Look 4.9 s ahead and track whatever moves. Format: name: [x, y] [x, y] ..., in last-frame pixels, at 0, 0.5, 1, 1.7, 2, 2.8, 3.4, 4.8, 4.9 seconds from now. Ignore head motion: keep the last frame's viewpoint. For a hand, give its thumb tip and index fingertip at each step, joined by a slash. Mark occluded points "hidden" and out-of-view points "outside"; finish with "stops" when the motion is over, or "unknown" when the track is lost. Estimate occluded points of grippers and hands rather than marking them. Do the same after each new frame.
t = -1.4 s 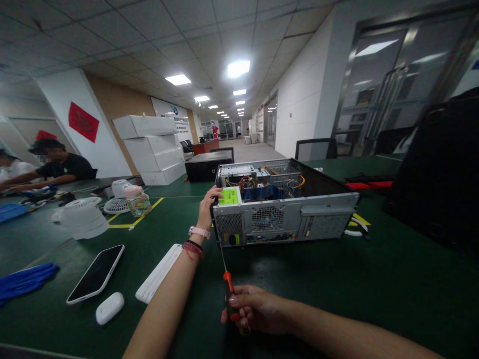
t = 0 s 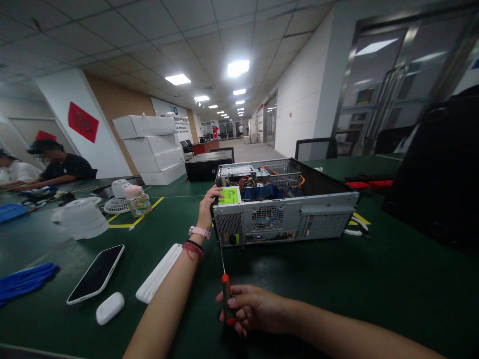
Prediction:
right hand: [229, 305]/[220, 299] [226, 304]/[229, 298] [228, 301]/[219, 298] [228, 301]/[230, 296] [229, 302]/[227, 298] [233, 301]/[219, 298] [229, 302]/[229, 295] [228, 303]/[226, 296] [229, 305]/[222, 296]

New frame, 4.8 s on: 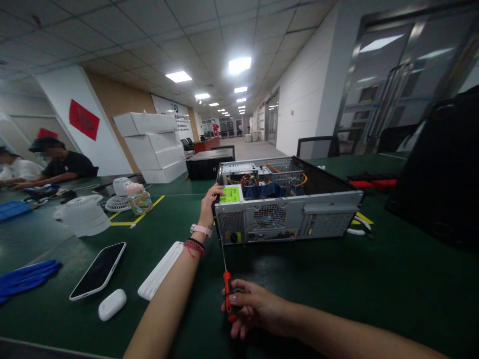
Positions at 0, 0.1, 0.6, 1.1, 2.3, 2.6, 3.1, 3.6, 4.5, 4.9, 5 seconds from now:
right hand: [230, 301]/[228, 294] [231, 303]/[224, 294] [231, 303]/[231, 295] [232, 304]/[221, 294] [232, 310]/[221, 293] [231, 303]/[230, 295] [230, 304]/[221, 292] [233, 298]/[221, 286] [230, 298]/[231, 290] stops

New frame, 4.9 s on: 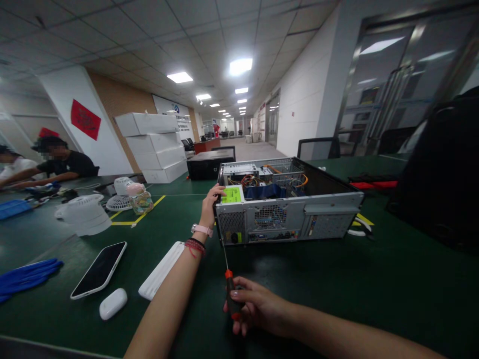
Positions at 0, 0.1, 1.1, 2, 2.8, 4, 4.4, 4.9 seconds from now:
orange and black screwdriver: [230, 279] [230, 279] [230, 280] [230, 280] [235, 279] [240, 289] [242, 283] [242, 281]
right hand: [232, 294]/[230, 289] [232, 293]/[230, 290] [232, 296]/[232, 294] [231, 299]/[228, 295] [227, 298]/[234, 290] [232, 304]/[233, 301] [233, 297]/[235, 295] [233, 297]/[235, 295]

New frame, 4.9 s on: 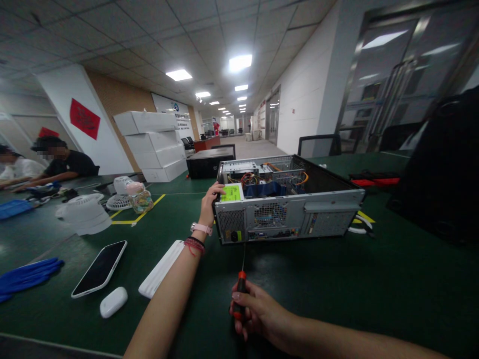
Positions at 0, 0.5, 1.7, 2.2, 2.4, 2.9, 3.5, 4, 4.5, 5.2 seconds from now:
orange and black screwdriver: [242, 279] [242, 279] [247, 280] stops
right hand: [233, 295]/[235, 293] [233, 293]/[235, 292] [249, 298]/[240, 292] [242, 292]/[245, 290] [243, 292]/[245, 291] [254, 295]/[239, 293] [248, 295]/[239, 292] [245, 289]/[244, 297] [249, 296]/[242, 295] [250, 304]/[244, 297]

